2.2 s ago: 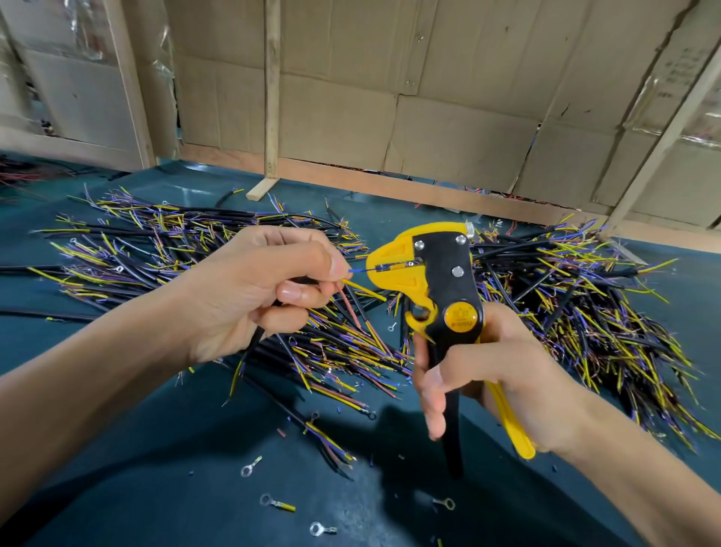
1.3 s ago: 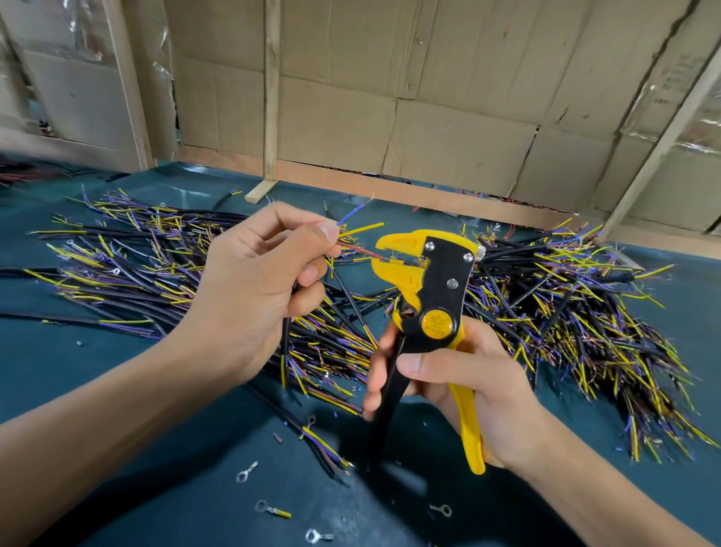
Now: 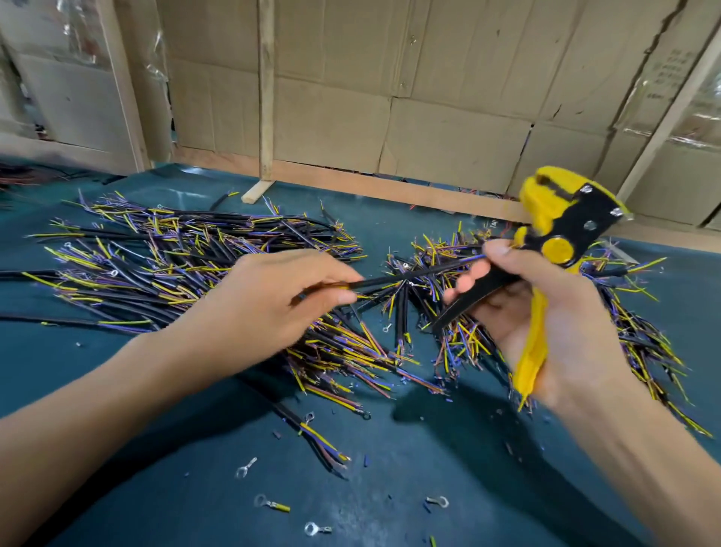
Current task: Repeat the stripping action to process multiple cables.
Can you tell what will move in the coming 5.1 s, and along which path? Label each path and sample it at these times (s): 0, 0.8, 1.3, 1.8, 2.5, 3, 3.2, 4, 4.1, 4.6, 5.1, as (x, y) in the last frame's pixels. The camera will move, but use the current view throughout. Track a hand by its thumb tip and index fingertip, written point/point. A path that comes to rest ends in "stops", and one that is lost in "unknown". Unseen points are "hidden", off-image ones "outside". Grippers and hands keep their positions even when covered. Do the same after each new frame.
yellow and black wire stripper: (554, 250) (654, 244) (487, 278) (469, 293) (498, 277) (487, 282) (497, 279) (490, 282) (495, 282) (509, 274) (551, 263)
short black three-core cable: hidden (286, 323) (333, 214) (348, 223) (325, 226) hidden hidden hidden hidden hidden hidden
short black three-core cable: hidden hidden hidden hidden hidden hidden hidden (300, 300) (302, 300) (375, 338) (429, 302)
left hand: (351, 294)/(357, 275) (321, 341)/(324, 340) (319, 211)/(334, 212) (383, 295)/(383, 274) (359, 280)/(371, 264) (286, 252)/(287, 247) (312, 287)/(343, 258) (355, 284)/(383, 263) (359, 282)/(381, 277) (394, 313)/(411, 333) (401, 337)/(414, 336)
right hand: (484, 253)/(478, 253) (575, 238)/(587, 240) (427, 290)/(421, 293) (397, 327)/(405, 305) (428, 297)/(438, 280) (429, 289)/(430, 296) (440, 285)/(443, 289) (429, 301)/(432, 294) (425, 314)/(431, 293) (435, 286)/(454, 282) (476, 263)/(503, 267)

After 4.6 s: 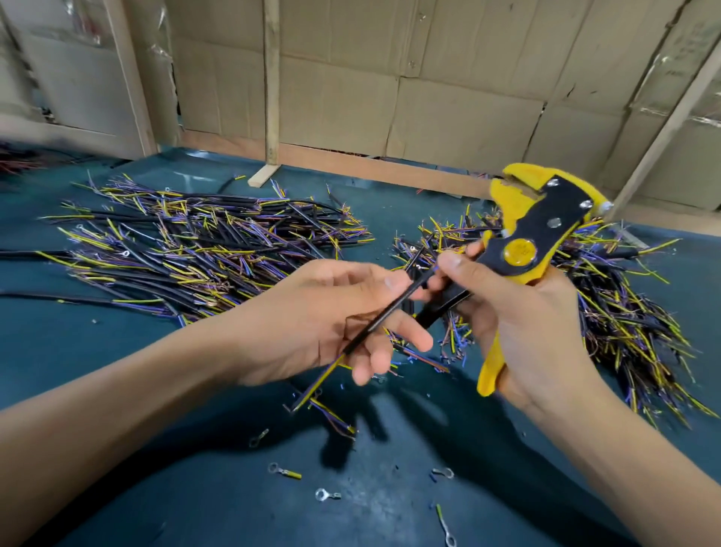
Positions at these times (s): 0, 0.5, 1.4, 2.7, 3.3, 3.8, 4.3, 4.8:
yellow and black wire stripper: (518, 253) (560, 242) (507, 262) (482, 274) (474, 283) (436, 305) (434, 313) (437, 312)
short black three-core cable: (383, 316) (437, 280) (451, 272) (333, 324) (348, 310) (322, 282) (328, 299) (322, 294)
left hand: (402, 290)/(418, 311) (408, 313)/(421, 314) (403, 278)/(411, 283) (386, 273)/(391, 276) (397, 252)/(398, 247) (365, 213)/(366, 203) (369, 223)/(376, 216) (365, 229)/(372, 223)
right hand: (443, 265)/(462, 261) (484, 243)/(511, 246) (427, 287)/(443, 270) (408, 286)/(425, 282) (402, 287)/(416, 301) (385, 313)/(368, 328) (385, 314)/(369, 335) (390, 317)/(378, 339)

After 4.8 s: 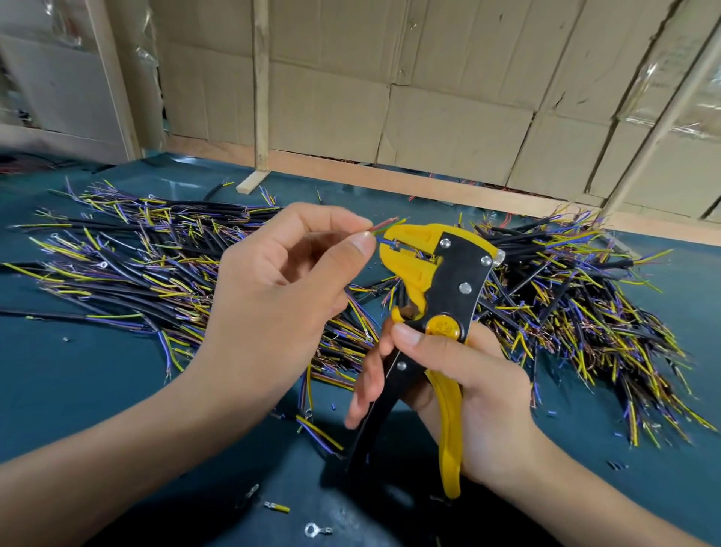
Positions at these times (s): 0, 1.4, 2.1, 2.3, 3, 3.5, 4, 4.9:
yellow and black wire stripper: (439, 328) (440, 327) (466, 316) (476, 293) (659, 234) (544, 265) (569, 250) (469, 292)
short black three-core cable: (318, 310) (302, 267) (318, 271) (340, 267) hidden hidden hidden hidden
short black three-core cable: hidden hidden hidden hidden hidden (324, 290) (419, 308) (364, 230)
left hand: (362, 241)/(370, 235) (348, 240)/(362, 230) (353, 263)/(355, 227) (356, 273)/(361, 254) (344, 303)/(365, 298) (380, 282)/(404, 260) (395, 367)/(375, 380) (385, 288)/(403, 286)
right hand: (389, 335)/(376, 357) (402, 329)/(364, 354) (437, 326)/(406, 352) (437, 262)/(392, 269) (586, 217)/(583, 218) (453, 288)/(462, 271) (484, 255)/(519, 257) (387, 323)/(399, 312)

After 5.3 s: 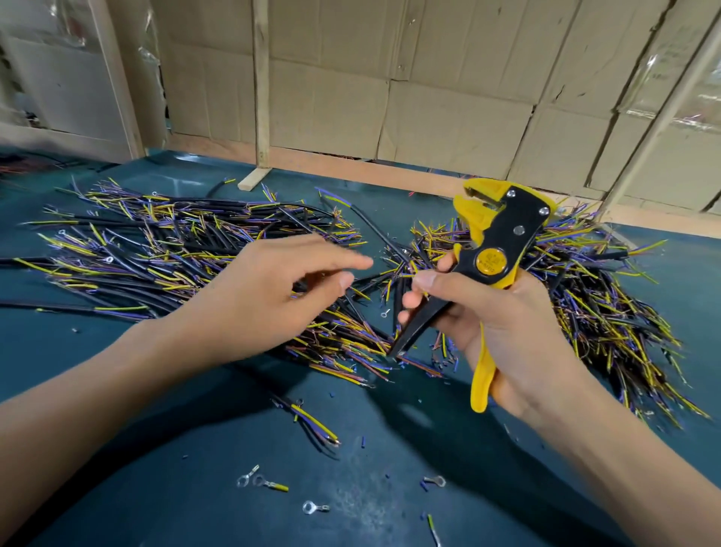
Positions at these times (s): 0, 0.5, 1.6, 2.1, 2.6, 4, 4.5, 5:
yellow and black wire stripper: (489, 263) (520, 255) (427, 217) (446, 258) (473, 253) (418, 281) (456, 262) (430, 284)
short black three-core cable: (380, 233) (434, 235) hidden hidden hidden hidden hidden hidden
short black three-core cable: hidden hidden hidden (313, 298) (348, 309) (315, 221) (327, 198) (274, 185)
left hand: (345, 273)/(368, 260) (324, 309)/(338, 302) (327, 303)/(344, 303) (346, 288)/(355, 277) (372, 278)/(403, 294) (328, 232)/(326, 195) (355, 266)/(366, 216) (326, 224)/(336, 196)
right hand: (409, 289)/(436, 274) (450, 264)/(473, 264) (377, 237)/(397, 228) (381, 301)/(396, 281) (425, 264)/(430, 255) (351, 327)/(362, 304) (386, 287)/(400, 269) (375, 301)/(366, 310)

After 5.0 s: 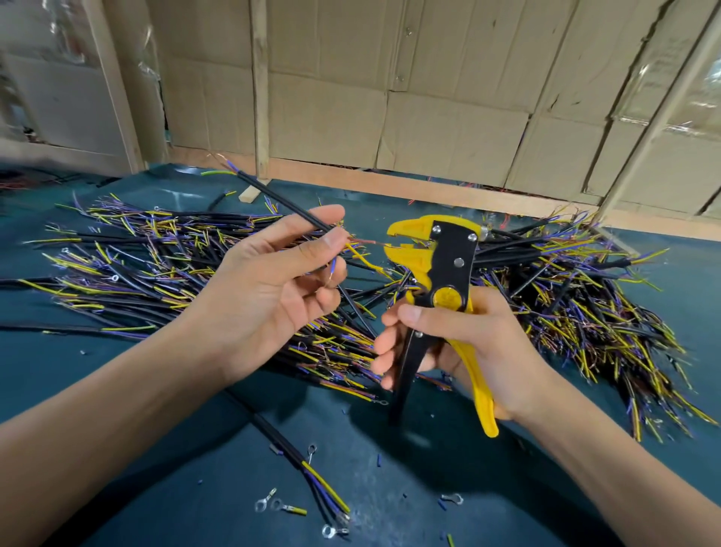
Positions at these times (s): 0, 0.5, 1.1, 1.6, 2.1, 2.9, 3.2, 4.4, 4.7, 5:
yellow and black wire stripper: (445, 300) (439, 307) (439, 306) (428, 318) (440, 302) (604, 242) (554, 247) (456, 294) (470, 286) (468, 286)
short black three-core cable: (291, 206) (289, 206) (281, 212) (261, 237) (270, 240) hidden hidden hidden hidden hidden
short black three-core cable: hidden hidden hidden hidden hidden (307, 327) (319, 282) (302, 226) (242, 219) hidden
left hand: (342, 244)/(351, 215) (351, 247)/(354, 215) (353, 251)/(355, 232) (335, 230)/(328, 213) (344, 229)/(336, 228) (342, 330)/(346, 334) (359, 279)/(364, 277) (356, 256)/(355, 255) (306, 223)/(311, 246) (290, 238)/(294, 248)
right hand: (392, 318)/(382, 326) (393, 320)/(373, 328) (396, 322)/(394, 339) (382, 326)/(374, 344) (400, 307)/(375, 313) (545, 233)/(548, 240) (499, 243)/(509, 242) (386, 310)/(390, 292) (409, 288)/(406, 269) (413, 289)/(408, 271)

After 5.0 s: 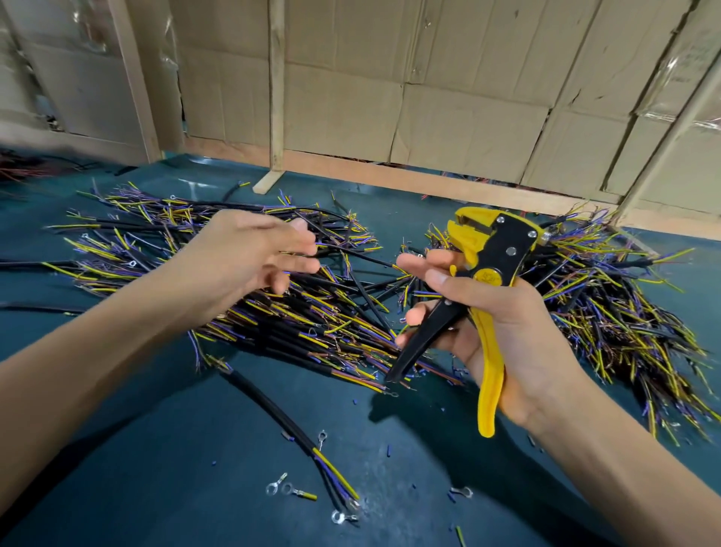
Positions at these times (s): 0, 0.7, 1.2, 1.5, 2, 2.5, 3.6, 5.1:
yellow and black wire stripper: (484, 281) (506, 279) (511, 278) (518, 274) (511, 273) (423, 273) (448, 262) (518, 239)
short black three-core cable: hidden (395, 283) (380, 345) (369, 372) (336, 300) (296, 274) (277, 267) (368, 290)
left hand: (306, 229)/(309, 239) (393, 219)/(388, 207) (408, 282)/(408, 279) (429, 313)/(418, 313) (396, 269)/(395, 250) (330, 237)/(304, 186) (328, 220)/(283, 163) (379, 299)/(385, 227)
right hand: (428, 282)/(423, 265) (432, 276)/(448, 271) (435, 274)/(446, 258) (441, 273)/(464, 249) (441, 262)/(455, 256) (406, 295)/(389, 287) (426, 297)/(377, 307) (438, 283)/(451, 261)

